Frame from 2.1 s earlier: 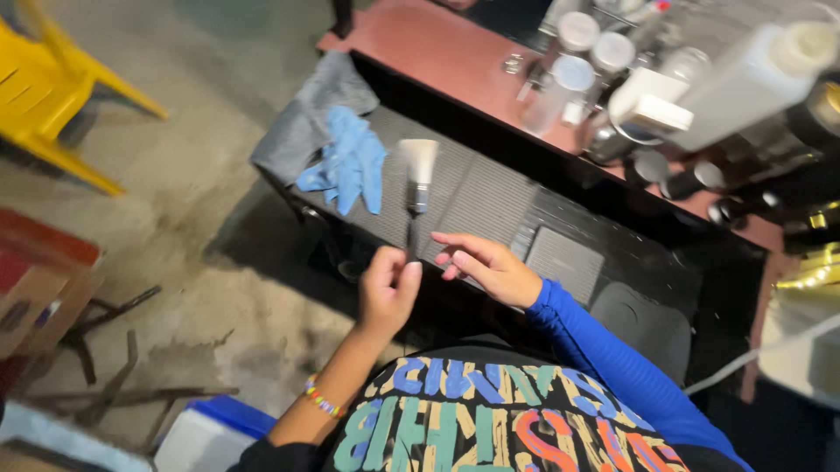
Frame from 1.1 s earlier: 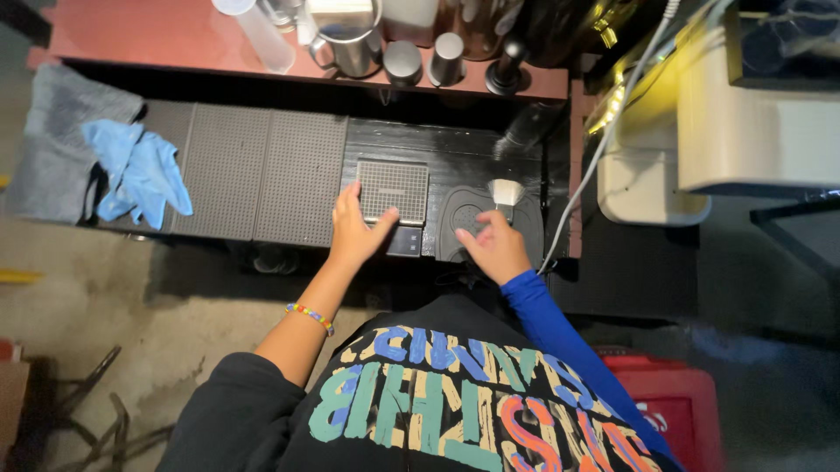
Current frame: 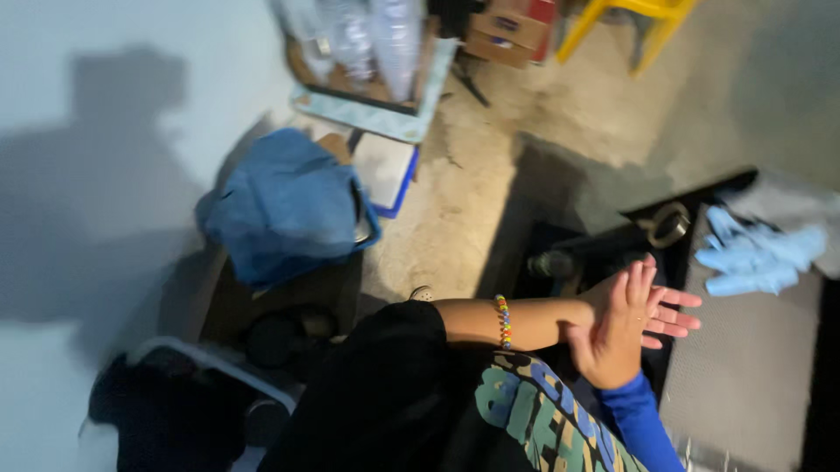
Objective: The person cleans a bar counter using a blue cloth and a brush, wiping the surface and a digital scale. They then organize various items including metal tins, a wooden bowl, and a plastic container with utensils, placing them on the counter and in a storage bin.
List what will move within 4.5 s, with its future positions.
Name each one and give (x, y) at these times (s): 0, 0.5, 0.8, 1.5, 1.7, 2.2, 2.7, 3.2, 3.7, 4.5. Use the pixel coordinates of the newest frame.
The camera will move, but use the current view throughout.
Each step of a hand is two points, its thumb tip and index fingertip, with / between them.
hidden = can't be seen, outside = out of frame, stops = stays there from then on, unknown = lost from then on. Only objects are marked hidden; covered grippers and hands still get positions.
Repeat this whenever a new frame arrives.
dark navy cloth: (171, 413) (171, 413) (171, 413) outside outside outside (21, 369) (21, 369) (21, 369) hidden
left hand: (640, 267)/(678, 298) (159, 187)/(204, 144) outside outside outside outside outside outside outside outside
right hand: (587, 324)/(634, 277) (346, 196)/(329, 169) (183, 240)/(161, 222) (61, 418)/(40, 421) (12, 433)/outside outside (66, 380)/outside outside outside outside

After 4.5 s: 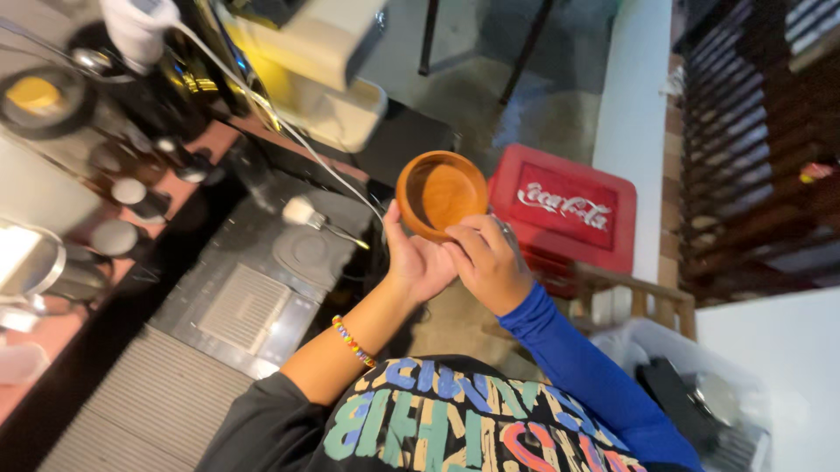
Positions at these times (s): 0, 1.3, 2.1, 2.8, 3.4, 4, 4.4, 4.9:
wooden bowl: (442, 195) (280, 132) (327, 91) (316, 83) (312, 75) (325, 67) outside outside
left hand: (393, 200)/(457, 192) (226, 145)/(296, 116) (274, 97)/(347, 79) (264, 90)/(335, 71) (260, 86)/(329, 67) (274, 81)/(340, 60) (282, 89)/(356, 78) (310, 122)/(349, 124)
right hand: (451, 246)/(452, 229) (380, 36)/(385, 36) (446, 45)/(455, 77) outside outside (395, 69)/(389, 49) (362, 49)/(353, 26) (376, 44)/(384, 23)

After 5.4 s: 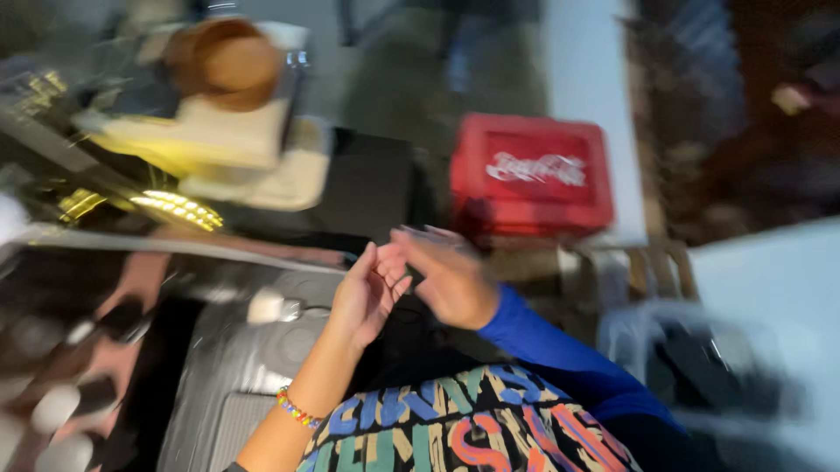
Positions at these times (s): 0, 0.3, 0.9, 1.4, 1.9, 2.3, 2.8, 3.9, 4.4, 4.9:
black drip tray: (689, 367) (689, 367) (680, 319) (736, 340) (632, 357) (504, 294) (347, 184) (333, 187) stops
slotted metal drip grate: hidden hidden (785, 387) (785, 387) (785, 387) (785, 387) (785, 387) (785, 387) (785, 387) (772, 349)
left hand: (372, 247)/(397, 249) (462, 255)/(514, 267) (582, 309)/(603, 319) (570, 339)/(580, 340) (525, 314)/(542, 311) (436, 298)/(452, 293) (368, 313)/(391, 309) (390, 309)/(413, 306) (528, 292)/(543, 302) (611, 302)/(619, 313)
right hand: (418, 284)/(408, 247) (469, 333)/(472, 283) (678, 353)/(723, 325) (711, 371)/(796, 330) (625, 392)/(722, 337) (552, 318)/(541, 305) (361, 228)/(355, 223) (436, 255)/(434, 237) (637, 279)/(646, 258) (781, 347)/(797, 348)

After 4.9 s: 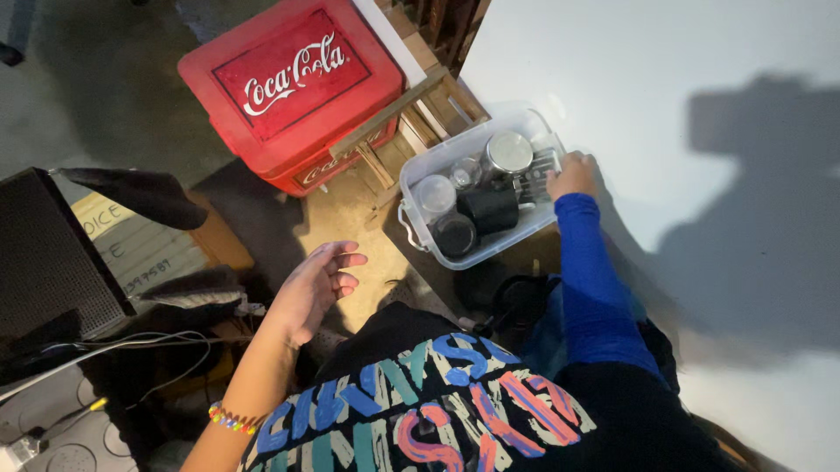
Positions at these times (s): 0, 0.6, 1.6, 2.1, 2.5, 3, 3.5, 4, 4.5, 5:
slotted metal drip grate: (538, 177) (552, 156) (91, 414) outside (4, 322) outside stops
clear plastic bin with utensils: (482, 186) (482, 186) (482, 186) (482, 186) (482, 186) (482, 186) (482, 186) (482, 186) (482, 186) (521, 149)
left hand: (329, 248)/(352, 249) (347, 245)/(373, 245) (149, 407)/(165, 383) (63, 437)/(87, 403) outside/(74, 439) (99, 439)/(130, 404) (274, 301)/(300, 282) (432, 243)/(446, 238) (449, 232)/(442, 224) (443, 226)/(423, 218)
right hand: (551, 168)/(562, 161) (532, 159)/(538, 160) (193, 438)/(119, 414) (68, 329)/(13, 295) (33, 334)/(33, 294) (170, 274)/(147, 248) (353, 215)/(359, 212) (566, 124)/(573, 133) (539, 162)/(545, 170) (558, 137)/(567, 141)

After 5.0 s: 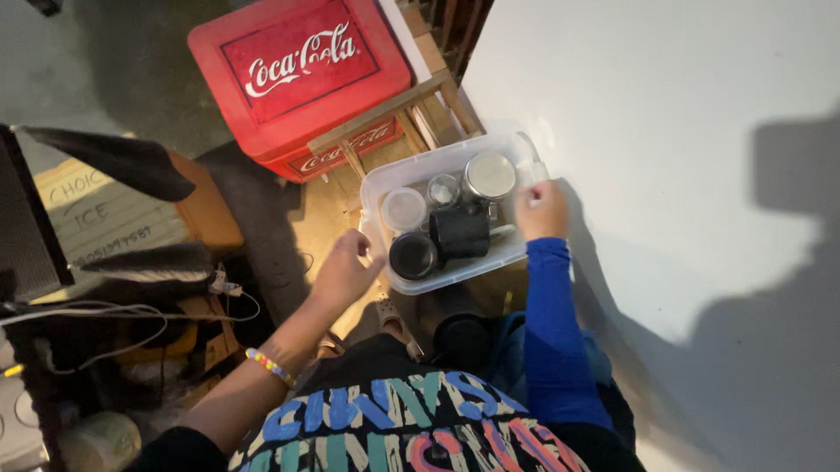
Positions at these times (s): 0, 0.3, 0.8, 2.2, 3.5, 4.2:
clear plastic bin with utensils: (453, 214) (468, 219) (447, 221) outside outside outside
dark metal pitcher: (412, 256) (419, 265) (360, 315) outside outside outside
clear plastic measuring cup: (403, 210) (395, 229) (294, 324) outside hidden hidden
left hand: (381, 262)/(363, 248) (398, 254)/(392, 251) (325, 279)/(322, 278) outside outside unknown
right hand: (521, 191)/(529, 196) (543, 211)/(561, 202) (531, 221)/(549, 212) outside outside outside

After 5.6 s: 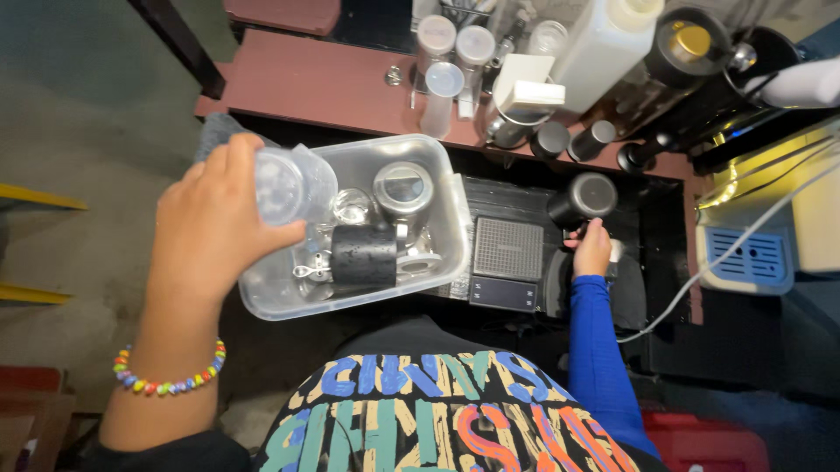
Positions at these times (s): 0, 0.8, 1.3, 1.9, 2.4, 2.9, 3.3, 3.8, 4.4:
dark metal pitcher: (587, 198) (572, 188) stops
clear plastic measuring cup: (289, 186) (314, 178) (495, 182) (551, 236) (499, 235) (501, 225) stops
small white strainer: (417, 262) (417, 262) (417, 262) (415, 244) (415, 228) (416, 202) (367, 199) (340, 181) (317, 184)
left hand: (300, 220)/(253, 139) (327, 209)/(252, 146) (394, 239)/(375, 196) (390, 255)/(383, 240) (396, 250)/(395, 246) (399, 216)/(384, 209) (358, 203)/(344, 200) (334, 215)/(316, 207) (271, 199)/(256, 194)
right hand: (600, 217)/(581, 222) (381, 267)/(368, 229) (514, 236)/(507, 225) (560, 268)/(556, 270) (518, 266)/(529, 255) (492, 241)/(497, 208) (427, 230)/(438, 205) (399, 205)/(377, 191) (423, 230)/(428, 218)

